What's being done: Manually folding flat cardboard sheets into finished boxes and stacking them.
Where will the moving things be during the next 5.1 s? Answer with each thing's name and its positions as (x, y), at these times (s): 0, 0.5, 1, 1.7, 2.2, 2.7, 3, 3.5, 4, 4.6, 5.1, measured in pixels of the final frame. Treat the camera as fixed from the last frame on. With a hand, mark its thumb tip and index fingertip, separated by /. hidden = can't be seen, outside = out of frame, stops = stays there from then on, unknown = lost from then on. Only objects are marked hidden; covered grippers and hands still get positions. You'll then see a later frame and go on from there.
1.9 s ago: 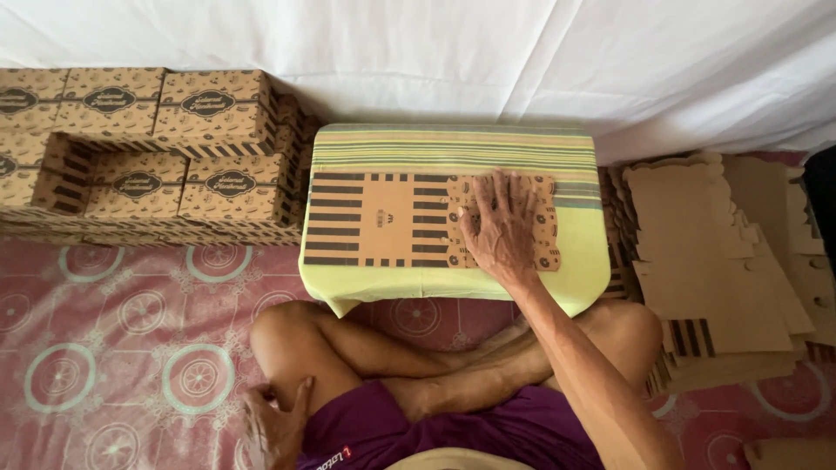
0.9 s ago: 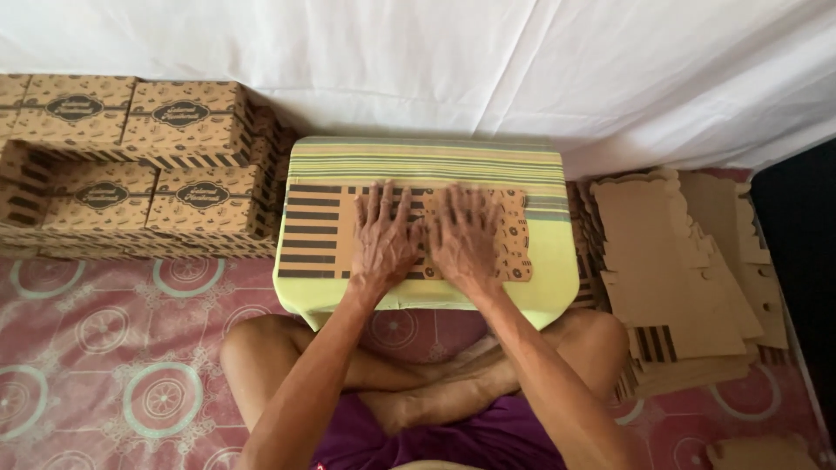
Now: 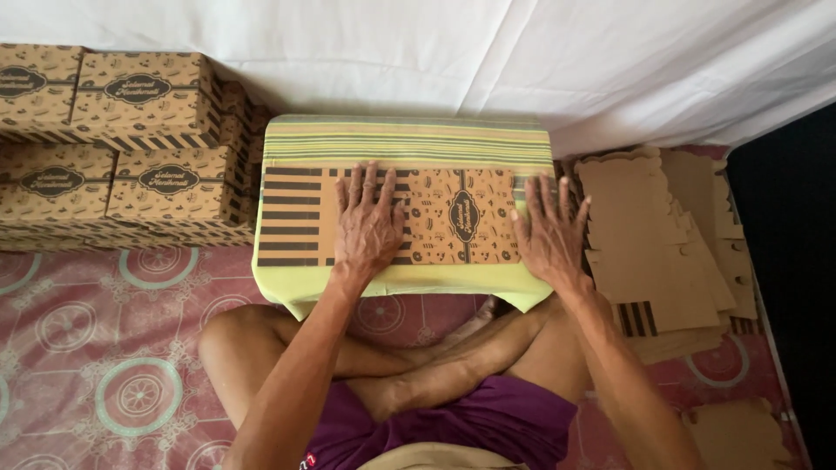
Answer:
left hand: (400, 206)/(392, 171) (399, 206)/(389, 173) (399, 205)/(390, 172) (400, 205)/(391, 172) (397, 206)/(388, 174) (399, 206)/(391, 174) (399, 207)/(391, 175) (401, 208)/(392, 176) (397, 206)/(389, 175) (397, 206)/(390, 175) (456, 204)/(468, 171)
right hand: (516, 211)/(531, 180) (417, 276)/(423, 233) (479, 288)/(475, 258) (526, 269)/(529, 249) (423, 259)/(433, 264) (464, 258)/(474, 263) (498, 262)/(507, 267) (535, 263)/(544, 265) (416, 236)/(419, 201) (474, 206)/(491, 168) (473, 209)/(472, 172)

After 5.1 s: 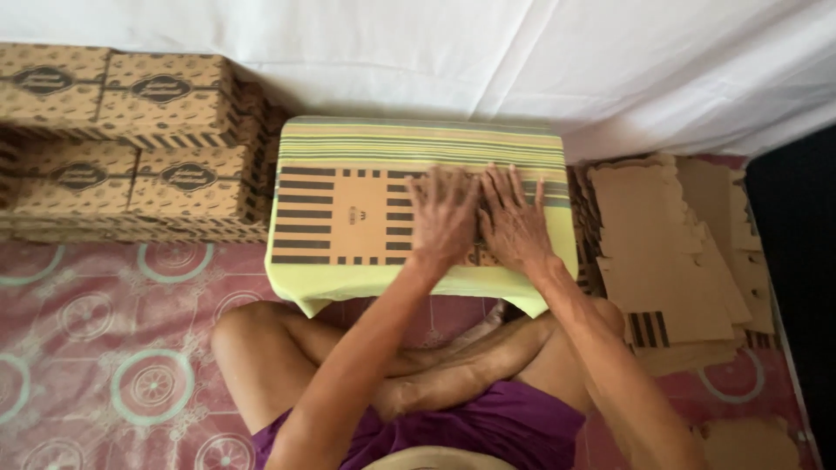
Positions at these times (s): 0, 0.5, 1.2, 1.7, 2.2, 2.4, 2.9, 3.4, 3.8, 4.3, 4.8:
left hand: (465, 207)/(479, 174) (443, 199)/(448, 173) (339, 196)/(340, 168) (303, 189)/(291, 167) (300, 192)/(290, 168) stops
right hand: (482, 212)/(482, 176) (485, 212)/(484, 176) (482, 211)/(481, 176) (469, 208)/(474, 174) (394, 210)/(397, 175) (436, 199)/(439, 170) (482, 199)/(490, 172) (506, 181)/(509, 170) (504, 171)/(509, 174) (508, 173)/(514, 182) (510, 172)/(523, 180)

